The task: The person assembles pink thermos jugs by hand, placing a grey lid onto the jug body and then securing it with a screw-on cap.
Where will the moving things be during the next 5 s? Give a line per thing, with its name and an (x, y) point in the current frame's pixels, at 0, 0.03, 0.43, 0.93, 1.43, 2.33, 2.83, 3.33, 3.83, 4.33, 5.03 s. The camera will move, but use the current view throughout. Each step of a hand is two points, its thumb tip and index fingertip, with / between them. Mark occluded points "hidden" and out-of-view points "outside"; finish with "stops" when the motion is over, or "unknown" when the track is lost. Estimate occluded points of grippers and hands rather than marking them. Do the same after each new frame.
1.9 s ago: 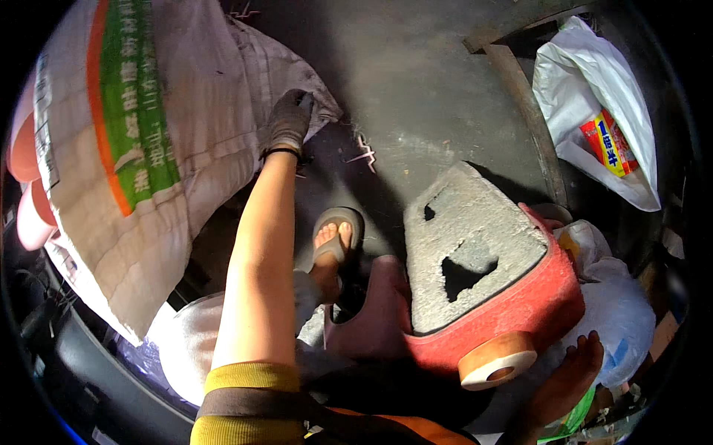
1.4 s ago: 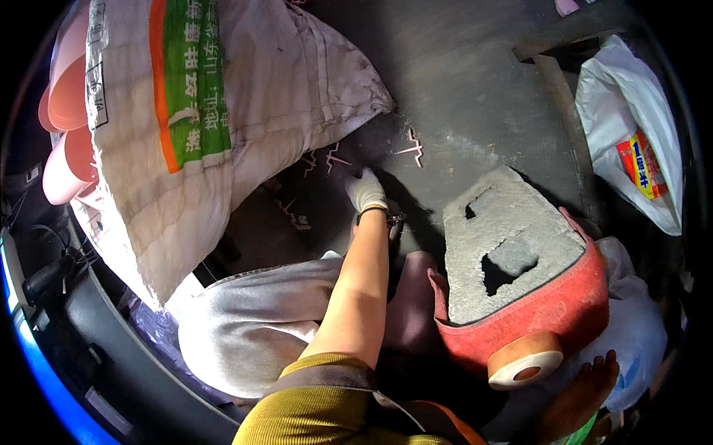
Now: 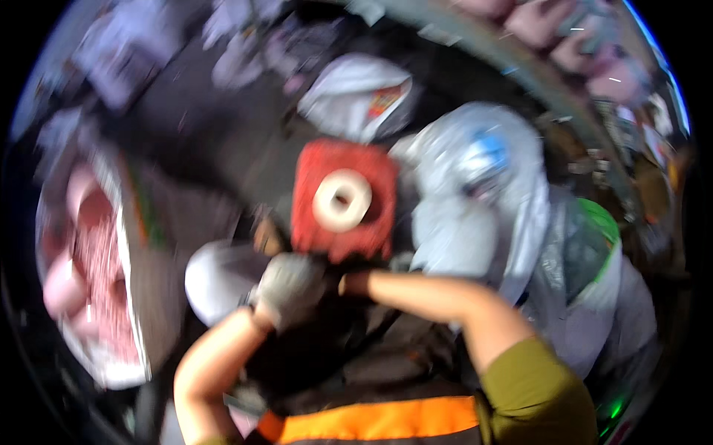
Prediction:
left hand: (325, 284)/(316, 281) (324, 286)/(311, 285) (319, 283)/(304, 281) (320, 277)/(315, 269) (325, 261)/(331, 249) (353, 280)/(362, 270) (379, 330)/(380, 318) (375, 296)/(372, 288) (398, 298)/(406, 293) (392, 280)/(396, 274) (382, 290)/(385, 282)
right hand: (346, 283)/(345, 283) (342, 283)/(341, 283) (361, 298)/(362, 299) (363, 288)/(365, 290) (363, 284)/(364, 288) (360, 290)/(364, 281) (401, 299)/(385, 291) (372, 294)/(366, 281) (337, 327)/(325, 318) (304, 338)/(301, 318) (283, 326)/(297, 314)

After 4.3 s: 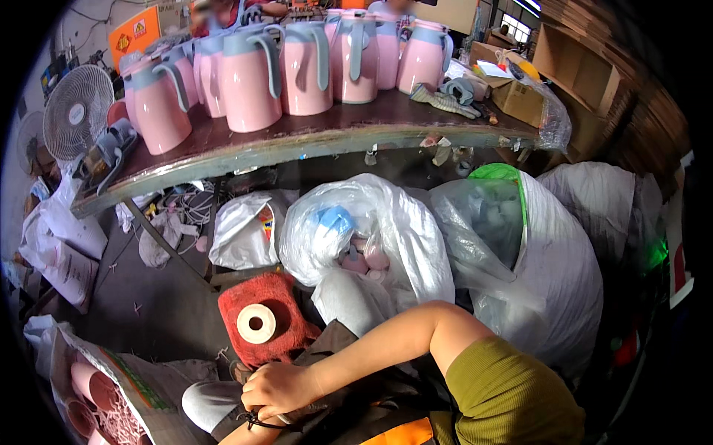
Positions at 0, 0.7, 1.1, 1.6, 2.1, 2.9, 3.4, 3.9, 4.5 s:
pink jug body: hidden hidden hidden outside outside outside outside (266, 432) (324, 392)
pink plastic sprue: hidden hidden hidden hidden hidden (241, 405) (167, 380) hidden hidden
left hand: (306, 358)/(309, 352) (306, 368)/(308, 361) (320, 419)/(322, 411) outside outside (268, 441)/(236, 438) outside (264, 431)/(256, 443) (250, 363)/(259, 376)
right hand: (264, 420)/(255, 408) (253, 419)/(263, 409) (266, 402)/(253, 388) (303, 338)/(300, 345) (242, 421)/(238, 417) (281, 353)/(265, 339) (170, 400)/(169, 384) (290, 378)/(282, 377) (494, 346)/(496, 339)

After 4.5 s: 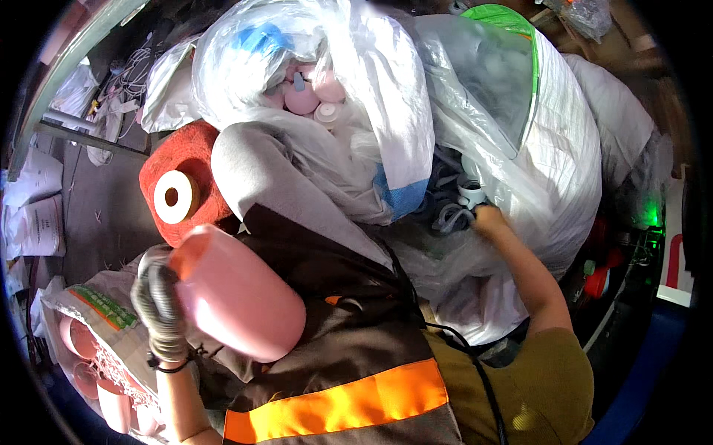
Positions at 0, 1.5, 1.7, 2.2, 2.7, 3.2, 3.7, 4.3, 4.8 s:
pink jug body: (239, 295) (235, 296) (253, 311) (242, 316) (246, 308) (240, 318) (249, 329) (252, 332) (235, 281)
grey lid with handle: (468, 198) (332, 175) (241, 175) (191, 249) (195, 249) (202, 262) (202, 277) (211, 275) (224, 185)
left hand: (152, 264)/(171, 277) (194, 263)/(197, 249) (209, 270)/(213, 255) (169, 268)/(190, 244) (157, 270)/(191, 234) (183, 292)/(203, 248) (204, 299)/(213, 250) (205, 300)/(219, 257) (193, 196)/(165, 170)
right hand: (473, 221)/(476, 212) (385, 205)/(378, 161) (281, 173)/(278, 129) (197, 220)/(195, 218) (192, 222)/(198, 214) (202, 241)/(196, 224) (228, 283)/(188, 242) (251, 290)/(200, 263) (278, 234)/(212, 156)

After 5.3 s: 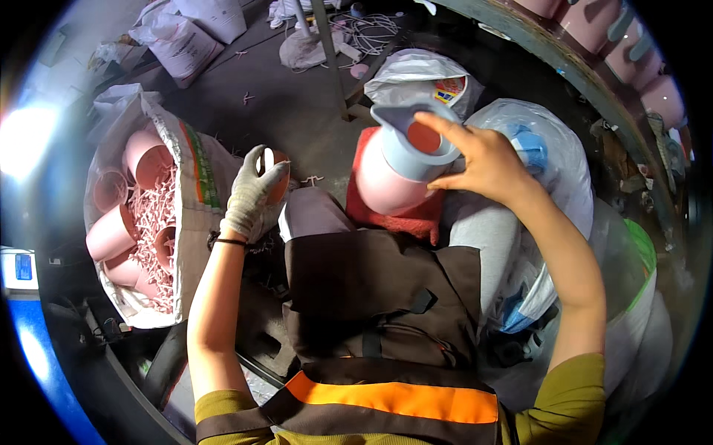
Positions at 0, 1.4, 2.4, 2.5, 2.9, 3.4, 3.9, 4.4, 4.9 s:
cream ring-shaped roll: (273, 175) hidden (382, 173) (377, 176) stops
pink jug body: (390, 180) (402, 184) (429, 293) (421, 312) (398, 330) (407, 322) (404, 327) (401, 337) (400, 341)
grey lid with handle: (418, 139) (409, 135) (481, 233) (467, 254) (453, 274) (458, 229) (430, 250) (422, 267) (411, 271)
left hand: (287, 164)/(264, 146) (484, 104)/(467, 32) (413, 189)/(406, 162) (425, 206)/(432, 194) (404, 254)/(431, 252) (386, 229)/(431, 250) (369, 226)/(420, 235) (399, 291)/(417, 262) (404, 298)/(414, 261)
right hand: (440, 190)/(426, 117) (462, 173)/(464, 141) (512, 256)/(507, 236) (504, 271)/(500, 247) (485, 285)/(487, 286) (509, 244)/(497, 264) (478, 245)/(477, 266) (459, 262)/(460, 268) (452, 262)/(453, 266)

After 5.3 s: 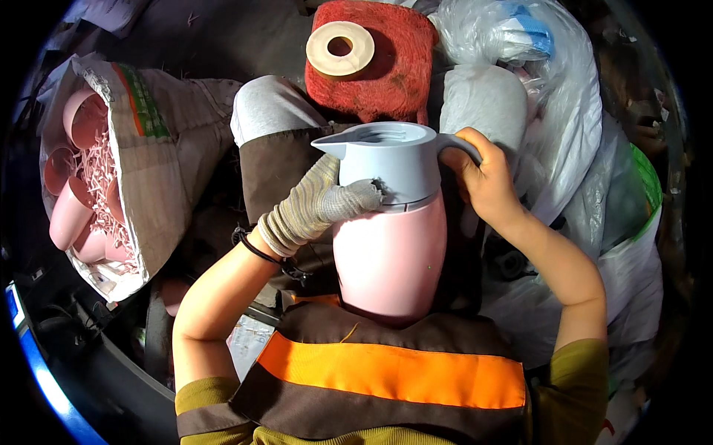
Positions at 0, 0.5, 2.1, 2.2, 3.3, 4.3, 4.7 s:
cream ring-shaped roll: (340, 49) (340, 49) (228, 26) (218, 27) hidden outside (366, 61)
pink jug body: (390, 261) (391, 258) (368, 56) (370, 53) (385, 60) outside hidden
grey lid with handle: (388, 162) (390, 168) (412, 2) outside (367, 0) hidden hidden
left hand: (386, 194)/(395, 146) (392, 200)/(400, 152) (246, 3)/outside (232, 4)/outside unknown
right hand: (437, 156)/(443, 156) (437, 159)/(441, 154) (444, 56)/outside (432, 53)/outside (451, 37)/(455, 9) unknown

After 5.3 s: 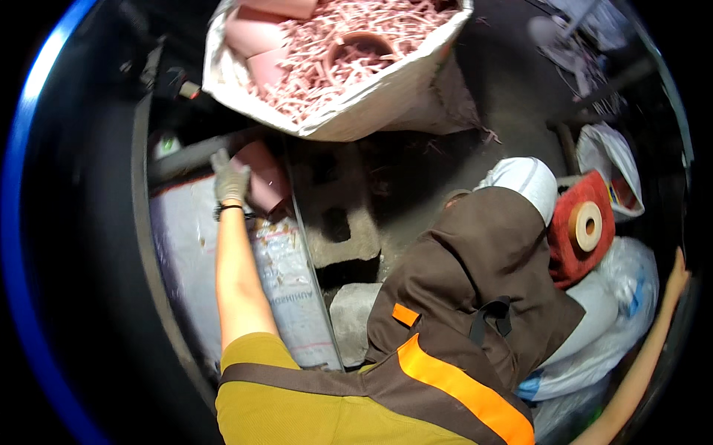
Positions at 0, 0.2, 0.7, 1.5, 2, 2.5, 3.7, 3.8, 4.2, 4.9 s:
pink jug body: (262, 178) (266, 173) (268, 177) (538, 198) (564, 280) (552, 303) (553, 346) (538, 326) (540, 328) (521, 334)
grey lid with handle: hidden hidden hidden hidden hidden hidden hidden hidden (524, 377) (587, 309)
pink plastic sprue: hidden hidden hidden (485, 91) (618, 228) hidden hidden hidden hidden hidden
left hand: (240, 164)/(215, 144) (257, 163)/(251, 167) (258, 146)/(253, 137) (485, 124)/(494, 129) (572, 268)/(569, 242) (539, 217)/(513, 217) (589, 288)/(582, 279) (573, 263)/(565, 257) (579, 260)/(571, 262) (590, 271)/(580, 287)
right hand: (678, 253)/(682, 246) (635, 254)/(644, 234) (604, 285)/(613, 268) (545, 249)/(537, 232) (604, 285)/(614, 267) unknown

